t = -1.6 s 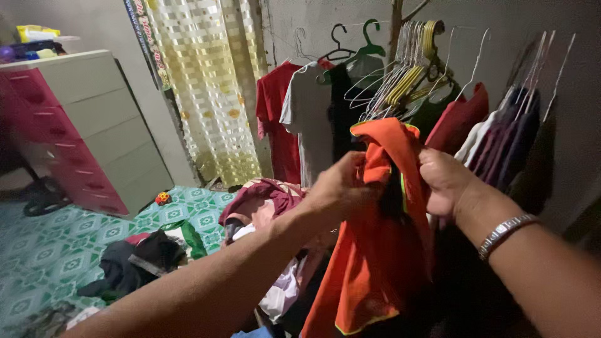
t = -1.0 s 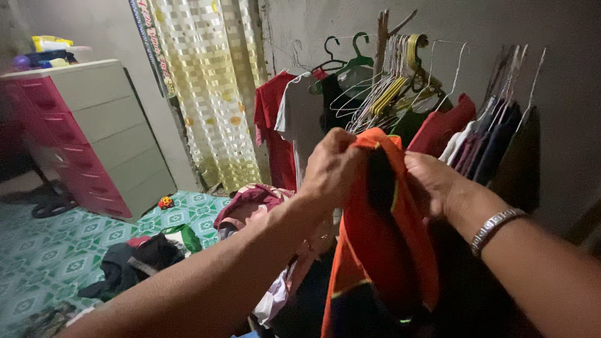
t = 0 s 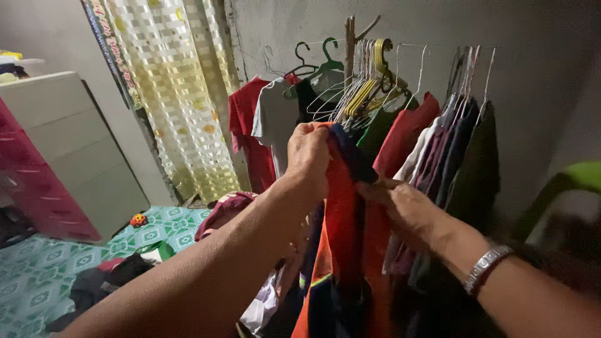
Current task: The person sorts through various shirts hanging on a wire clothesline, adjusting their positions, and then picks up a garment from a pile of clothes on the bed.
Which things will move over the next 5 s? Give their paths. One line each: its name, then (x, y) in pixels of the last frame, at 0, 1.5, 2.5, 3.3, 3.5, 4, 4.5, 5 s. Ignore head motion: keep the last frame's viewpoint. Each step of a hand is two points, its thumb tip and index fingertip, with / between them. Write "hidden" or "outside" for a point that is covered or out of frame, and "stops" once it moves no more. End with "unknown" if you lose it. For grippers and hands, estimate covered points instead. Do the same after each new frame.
orange shirt with navy sleeves: (349, 244) (346, 259) (327, 237) (314, 243) (333, 254) (326, 244) (355, 242) (340, 194)
left hand: (326, 130)/(330, 126) (294, 177)/(294, 162) (242, 139)/(248, 138) (251, 187)/(277, 160) (274, 231)/(306, 214) (249, 172)/(251, 168) (267, 147)/(251, 131) (247, 145)/(238, 121)
right hand: (367, 186)/(355, 189) (414, 179)/(396, 171) (426, 139)/(399, 132) (406, 119)/(383, 112) (384, 108)/(374, 99) (377, 151)/(367, 144) (382, 147)/(374, 152) (408, 85)/(406, 91)

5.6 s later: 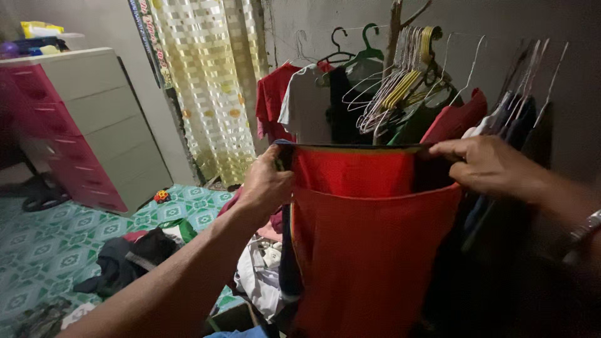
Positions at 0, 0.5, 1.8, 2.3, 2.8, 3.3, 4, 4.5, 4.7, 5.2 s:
orange shirt with navy sleeves: (368, 249) (374, 258) (362, 244) (348, 278) (378, 253) (411, 235) (417, 219) (376, 180) (371, 176) (375, 165)
left hand: (286, 175)/(292, 153) (299, 173)/(302, 145) (298, 158)/(302, 129) (323, 176)/(328, 145) (380, 133)/(380, 90) (379, 128)/(377, 93) (390, 109)/(388, 78) (372, 87)/(378, 58) (375, 82)/(378, 51) (383, 82)/(390, 62)
right hand: (455, 167)/(437, 146) (452, 180)/(434, 163) (446, 143)/(424, 126) (439, 154)/(421, 127) (391, 226)/(383, 216) (427, 193)/(421, 185) (426, 137)/(404, 115) (406, 103)/(396, 88) (407, 101)/(396, 90) (416, 98)/(405, 92)

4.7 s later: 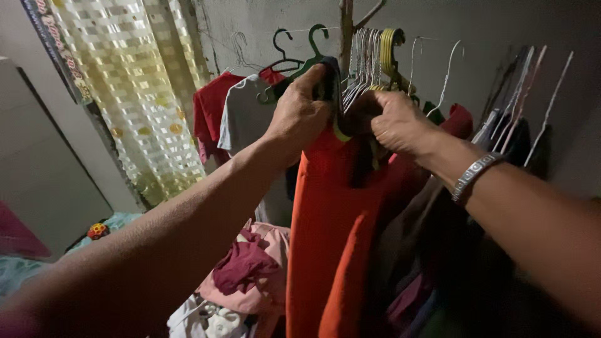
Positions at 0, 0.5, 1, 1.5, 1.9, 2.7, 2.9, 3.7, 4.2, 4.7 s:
orange shirt with navy sleeves: (333, 230) (338, 210) (320, 183) (327, 198) (330, 199) (336, 198) (335, 198) (331, 222) (322, 245) (292, 278)
black plastic hanger with ring: (399, 84) (399, 84) (399, 84) (399, 84) (391, 101) (389, 114) (392, 103) (383, 124) (402, 157) (374, 198)
left hand: (324, 106)/(323, 61) (336, 102)/(342, 76) (336, 105)/(344, 88) (355, 117)/(343, 95) (363, 130)/(352, 112) (368, 128)/(366, 111) (369, 128)/(366, 105) (343, 133)/(350, 109) (323, 147)/(329, 115) (284, 163)/(293, 128)
right hand: (370, 125)/(354, 110) (380, 117)/(366, 109) (370, 100)/(357, 100) (376, 99)/(374, 90) (385, 93)/(390, 77) (389, 94)/(395, 81) (386, 79)/(393, 67) (376, 130)/(388, 83) (399, 134)/(401, 111) (369, 148)/(362, 129)

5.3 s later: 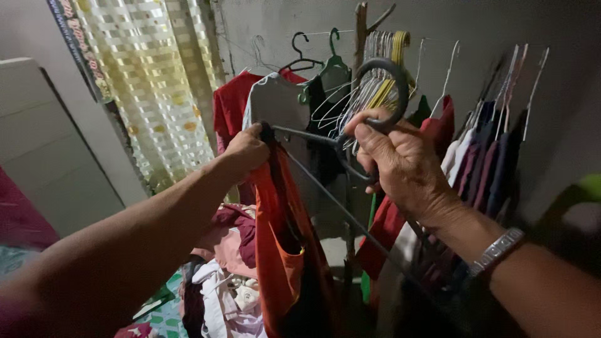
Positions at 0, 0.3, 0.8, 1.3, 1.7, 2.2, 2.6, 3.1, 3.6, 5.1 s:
orange shirt with navy sleeves: (284, 244) (276, 254) (290, 253) (312, 251) (317, 253) (302, 218) (308, 212) (320, 211) (330, 246) (393, 259)
black plastic hanger with ring: (357, 183) (351, 190) (335, 203) (338, 173) (344, 162) (340, 153) (344, 145) (343, 145) (337, 165) (398, 173)
left hand: (259, 148)/(265, 132) (254, 136)/(263, 152) (278, 158)/(289, 137) (301, 162)/(310, 126) (305, 186)/(307, 146) (337, 245)/(342, 231) (345, 267)/(342, 267) (343, 299)/(349, 296) (363, 244)/(370, 240) (280, 192)/(279, 181)
right hand: (363, 125)/(349, 136) (354, 126)/(341, 142) (317, 153)/(310, 165) (336, 143)/(331, 145) (336, 109)/(328, 122) (323, 79)/(316, 91) (335, 66)/(327, 77) (334, 76)/(327, 87) (315, 118)/(311, 123) (389, 108)/(377, 121)

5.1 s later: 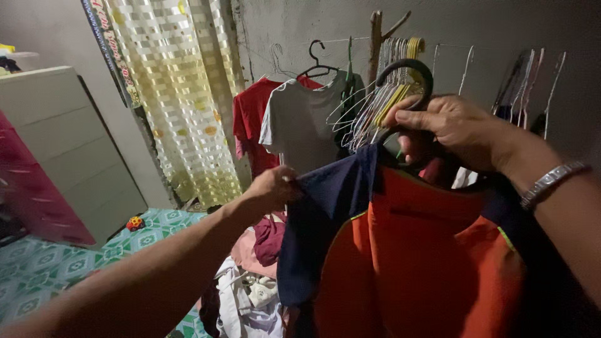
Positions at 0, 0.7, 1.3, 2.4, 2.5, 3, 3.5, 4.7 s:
orange shirt with navy sleeves: (404, 258) (391, 256) (391, 255) (357, 255) (351, 255) (347, 248) (346, 251) (500, 330)
black plastic hanger with ring: (408, 174) (421, 167) (407, 152) (351, 149) (344, 148) (336, 142) (343, 140) (565, 127)
left hand: (296, 192)/(295, 182) (270, 181)/(273, 173) (327, 157)/(323, 126) (309, 143)/(317, 129) (304, 142)/(311, 129) (297, 146)/(305, 133) (305, 141)/(315, 129) (367, 174)/(360, 145)
right hand: (401, 113)/(389, 125) (423, 99)/(416, 120) (406, 82)/(398, 99) (421, 156)/(418, 154) (429, 157)/(428, 151) (438, 127)/(430, 135) (401, 117)/(397, 118) outside

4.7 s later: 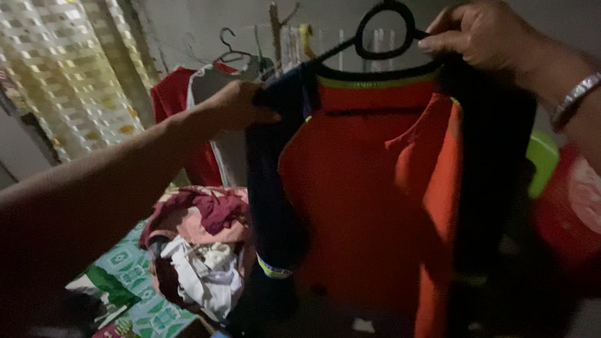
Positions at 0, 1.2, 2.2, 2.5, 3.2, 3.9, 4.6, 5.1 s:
orange shirt with navy sleeves: (371, 202) (413, 200) (427, 207) (416, 204) (433, 229) (413, 230) (374, 191) (381, 177)
black plastic hanger with ring: (383, 64) (480, 34) (459, 65) (444, 54) (455, 81) (411, 110) (376, 96) (378, 94)
left hand: (277, 117)/(270, 98) (278, 127)/(277, 121) (361, 82)/(358, 63) (383, 53)/(382, 44) (390, 80)/(373, 81) (441, 56)/(416, 68) (407, 31)/(403, 47) (406, 26)/(403, 40)
right hand: (423, 47)/(426, 43) outside (477, 20)/outside outside (477, 29)/(475, 22) (439, 75)/(416, 73) (408, 77)/(394, 80) (411, 68)/(403, 76)

